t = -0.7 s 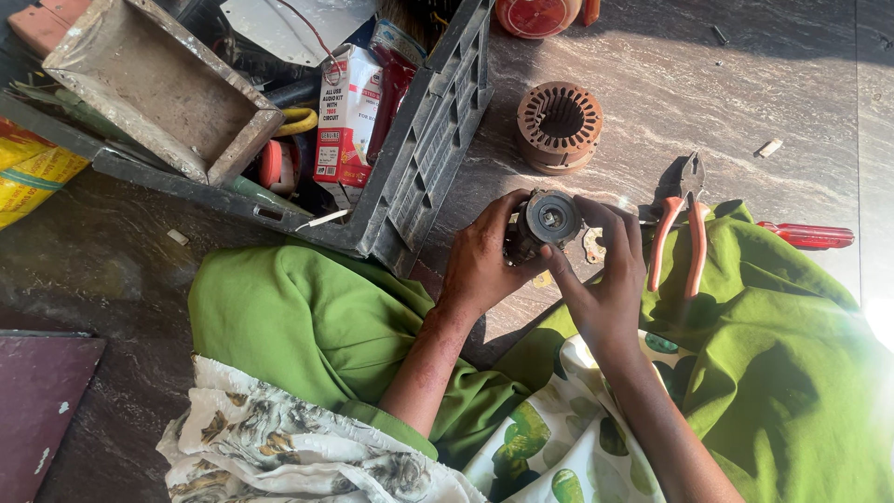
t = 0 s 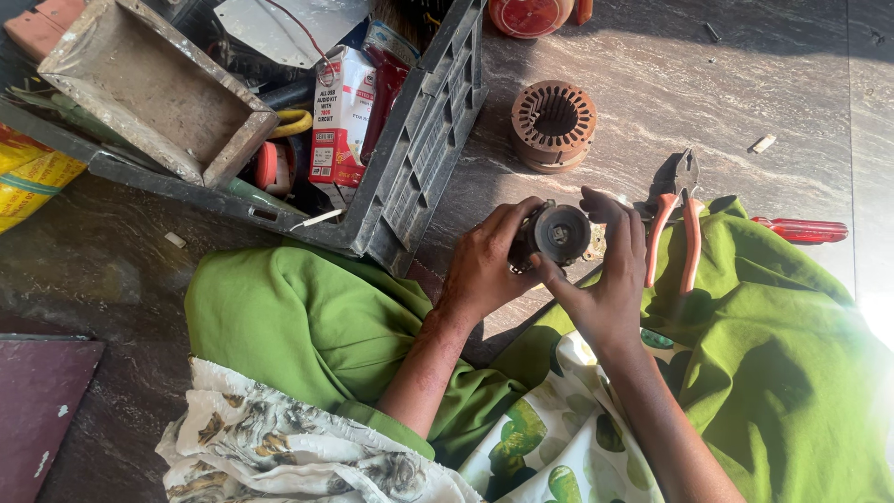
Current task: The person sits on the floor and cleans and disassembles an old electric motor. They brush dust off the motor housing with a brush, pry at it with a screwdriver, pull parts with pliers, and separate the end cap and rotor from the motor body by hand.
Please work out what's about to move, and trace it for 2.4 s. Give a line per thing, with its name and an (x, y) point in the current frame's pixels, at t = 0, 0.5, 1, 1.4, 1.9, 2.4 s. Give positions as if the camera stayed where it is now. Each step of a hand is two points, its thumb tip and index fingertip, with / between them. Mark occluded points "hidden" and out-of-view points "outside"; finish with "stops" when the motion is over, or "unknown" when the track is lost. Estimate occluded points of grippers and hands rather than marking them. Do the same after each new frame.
small dark electric motor with round cap: (553, 235) (566, 248) (554, 236) (531, 224) (536, 223) (523, 217)
left hand: (553, 262)/(537, 197) (556, 275)/(552, 205) (554, 271)/(541, 196) (545, 258)/(519, 183) (556, 256)/(537, 197) (543, 247)/(502, 181)
right hand: (539, 256)/(582, 200) (547, 265)/(574, 210) (540, 257)/(562, 200) (554, 237)/(601, 171) (585, 252)/(616, 238) (581, 270)/(622, 237)

